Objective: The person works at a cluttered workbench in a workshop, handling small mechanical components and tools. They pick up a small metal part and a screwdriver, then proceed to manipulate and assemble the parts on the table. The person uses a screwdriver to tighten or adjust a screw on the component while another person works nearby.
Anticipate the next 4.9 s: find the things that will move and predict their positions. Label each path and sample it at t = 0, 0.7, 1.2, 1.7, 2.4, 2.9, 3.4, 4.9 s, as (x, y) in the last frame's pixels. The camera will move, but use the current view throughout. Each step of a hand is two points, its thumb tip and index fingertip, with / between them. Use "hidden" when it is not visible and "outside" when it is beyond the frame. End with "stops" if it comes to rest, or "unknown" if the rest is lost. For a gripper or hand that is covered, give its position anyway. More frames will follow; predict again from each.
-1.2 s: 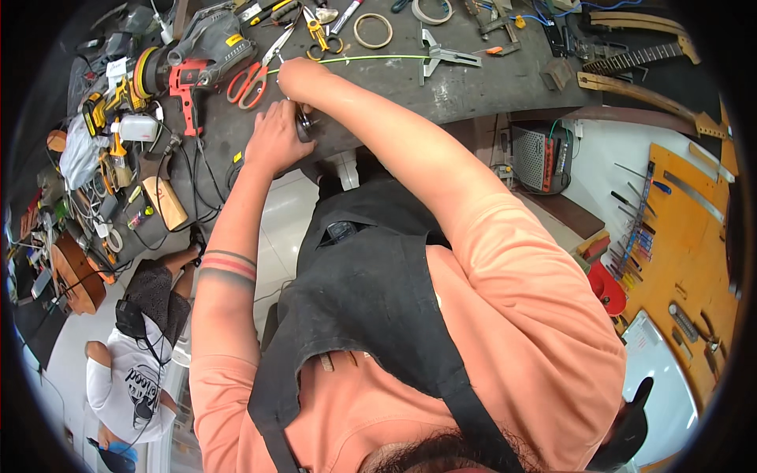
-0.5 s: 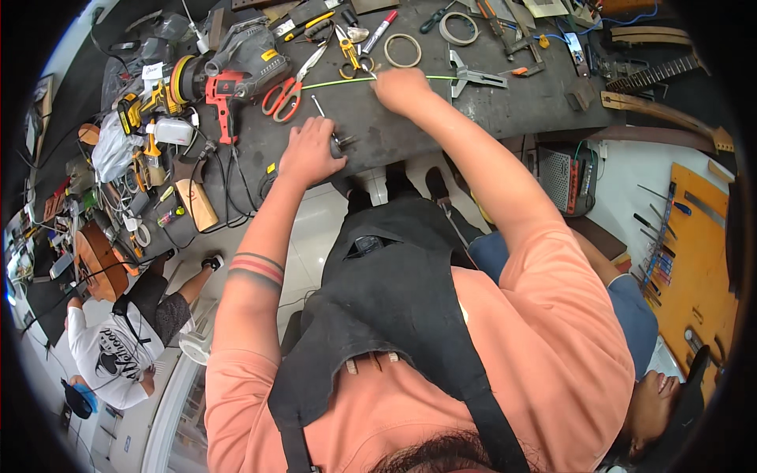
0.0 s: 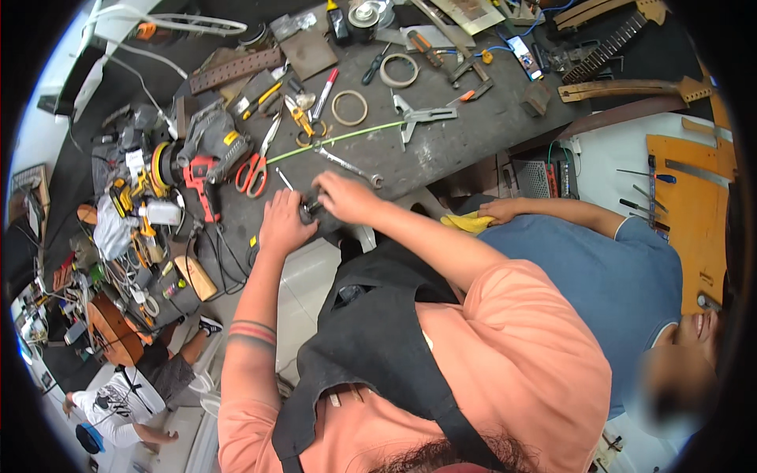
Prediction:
silver combination wrench: (349, 166) (349, 166) (349, 166) (349, 166) (334, 161) (336, 174) (319, 205) (290, 181)
left hand: (314, 224)/(301, 202) (311, 225)/(301, 204) (311, 225)/(300, 204) (311, 224)/(300, 203) (313, 224)/(301, 204) (316, 219)/(304, 199) (318, 219)/(306, 195) (315, 214)/(299, 186)
right hand: (321, 197)/(318, 184) (315, 205)/(318, 202) (310, 212)/(314, 207) (306, 210)/(310, 210) (339, 166)/(344, 156) (333, 161)/(340, 161) (317, 199)/(321, 196) (287, 179)/(298, 173)

